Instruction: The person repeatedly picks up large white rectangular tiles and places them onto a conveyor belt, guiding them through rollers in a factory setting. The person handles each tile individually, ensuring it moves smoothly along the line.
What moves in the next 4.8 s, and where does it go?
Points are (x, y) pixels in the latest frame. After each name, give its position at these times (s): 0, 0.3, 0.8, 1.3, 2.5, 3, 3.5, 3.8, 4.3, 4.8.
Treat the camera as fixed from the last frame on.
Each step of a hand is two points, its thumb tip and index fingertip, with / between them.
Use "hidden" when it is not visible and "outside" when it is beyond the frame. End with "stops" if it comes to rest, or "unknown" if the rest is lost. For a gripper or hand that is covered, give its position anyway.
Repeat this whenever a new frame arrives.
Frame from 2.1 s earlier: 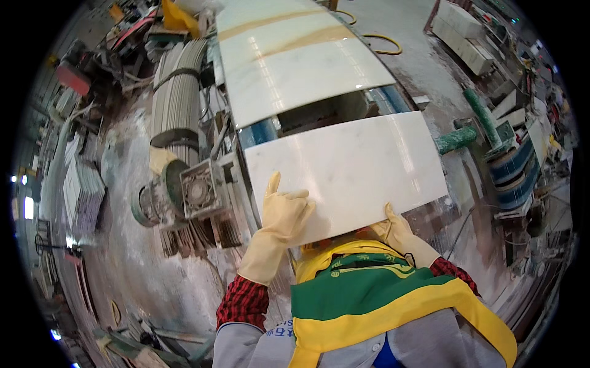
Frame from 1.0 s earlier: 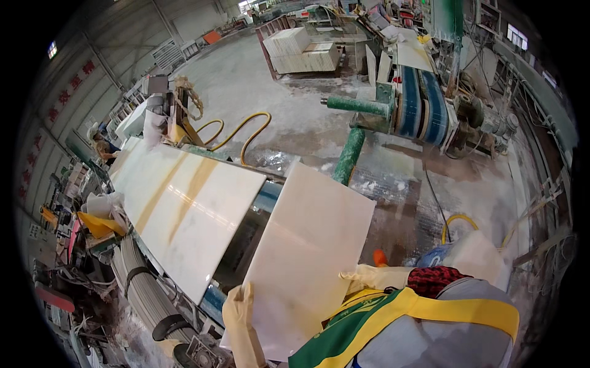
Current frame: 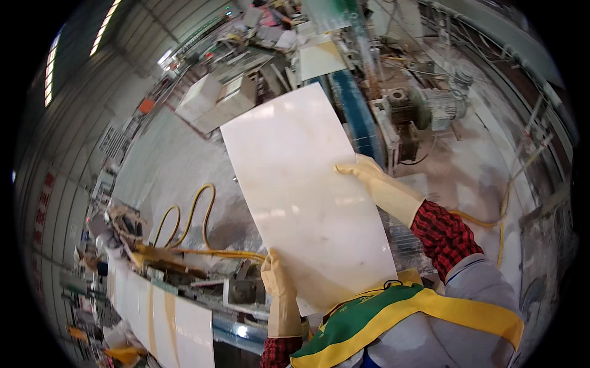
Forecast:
large white rectangular tile: (304, 198) (342, 179) (336, 143) (336, 116) (330, 93) (330, 91) (330, 90) (320, 93) stops
left hand: (270, 248)/(284, 250) (303, 214)/(307, 221) (310, 186)/(315, 196) (317, 197)/(319, 203) (319, 156)/(331, 163) (318, 148)/(329, 154) (321, 142)/(332, 153) (304, 207)/(314, 215) (340, 310)/(352, 313) (328, 331)/(336, 327)
right hand: (336, 169)/(337, 164) (380, 171)/(371, 157) (381, 156)/(379, 148) (392, 187)/(391, 191) (377, 143)/(370, 157) (374, 135)/(368, 146) (370, 132)/(364, 141) (371, 161)/(360, 167) (354, 209)/(350, 216) (305, 257)/(299, 262)

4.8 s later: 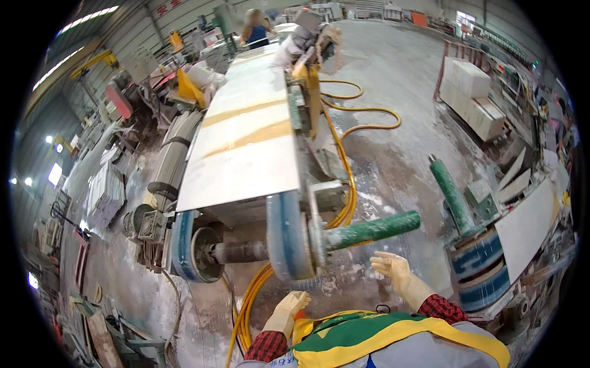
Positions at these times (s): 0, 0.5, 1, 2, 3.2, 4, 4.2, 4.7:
large white rectangular tile: (240, 175) (240, 175) (241, 176) (247, 180) (252, 184) stops
left hand: (302, 292)/(306, 296) (228, 318)/(235, 322) (206, 304)/(208, 305) (199, 217)/(197, 207) (196, 216)/(194, 207) stops
right hand: (383, 257)/(376, 251) (293, 201)/(291, 200) stops

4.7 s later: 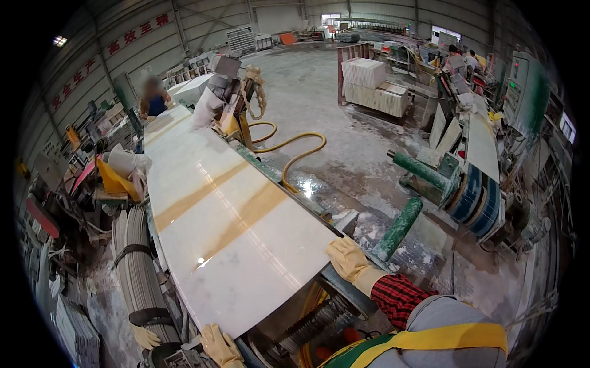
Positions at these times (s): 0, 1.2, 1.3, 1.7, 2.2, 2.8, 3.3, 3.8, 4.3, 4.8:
large white rectangular tile: (260, 268) (263, 271) (261, 272) (262, 274) (262, 274) (263, 275) (265, 276) (266, 277) stops
left hand: (224, 336)/(214, 326) (226, 338)/(216, 328) (227, 339)/(217, 329) (227, 340)/(216, 331) (228, 342)/(218, 332) (230, 343)/(220, 333) (231, 344)/(221, 335) (232, 346)/(222, 336) stops
right hand: (333, 256)/(330, 254) (336, 259)/(334, 256) (337, 260)/(334, 256) (337, 261)/(333, 256) (338, 263)/(335, 258) (341, 263)/(336, 258) (342, 264)/(338, 259) (343, 265)/(339, 261) stops

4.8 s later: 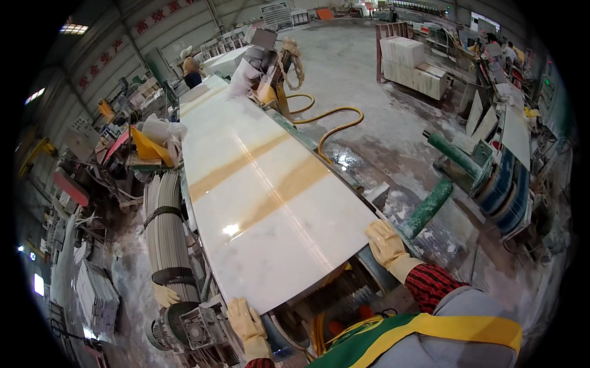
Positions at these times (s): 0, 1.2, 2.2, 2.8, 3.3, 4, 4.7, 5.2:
large white rectangular tile: (295, 242) (297, 244) (299, 246) (301, 247) (303, 248) (304, 251) stops
left hand: (252, 310)/(242, 300) (254, 314)/(244, 304) (254, 316)/(246, 307) (255, 319)/(247, 310) stops
right hand: (372, 239)/(370, 233) (375, 243)/(372, 236) (378, 246)/(376, 241) (379, 248)/(376, 242) (380, 249)/(378, 243) (381, 252)/(379, 245) stops

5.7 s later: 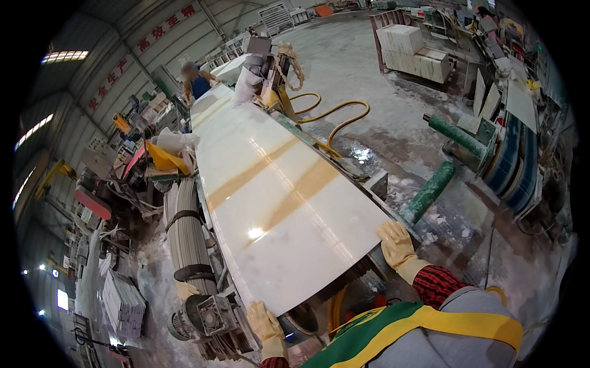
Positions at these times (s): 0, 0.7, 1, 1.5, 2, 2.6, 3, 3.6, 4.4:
right hand: (386, 241)/(381, 232) (387, 243)/(384, 237) (388, 244)/(385, 238) (389, 245)/(386, 239) (391, 246)/(388, 240) (392, 249)/(388, 241) (394, 249)/(388, 241) (395, 252)/(392, 248) (397, 254)/(391, 243)

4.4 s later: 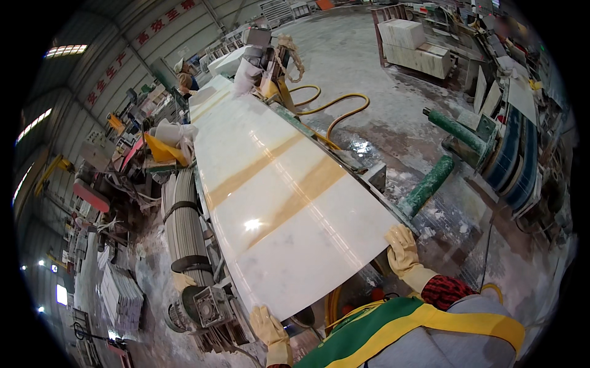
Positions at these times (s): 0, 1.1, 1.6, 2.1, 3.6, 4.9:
large white rectangular tile: (314, 241) (320, 254) (329, 267) (341, 256) (504, 184) (519, 144)
left hand: (272, 317)/(264, 308) (275, 323)/(267, 313) (277, 286)/(266, 270) (247, 266)/(251, 267) (480, 173)/(469, 183) (493, 160)/(492, 174)
right hand: (394, 248)/(388, 236) (351, 268)/(348, 271) (363, 283)/(358, 289) (356, 287)/(350, 291) (519, 198)/(521, 189) (524, 193)/(515, 199)

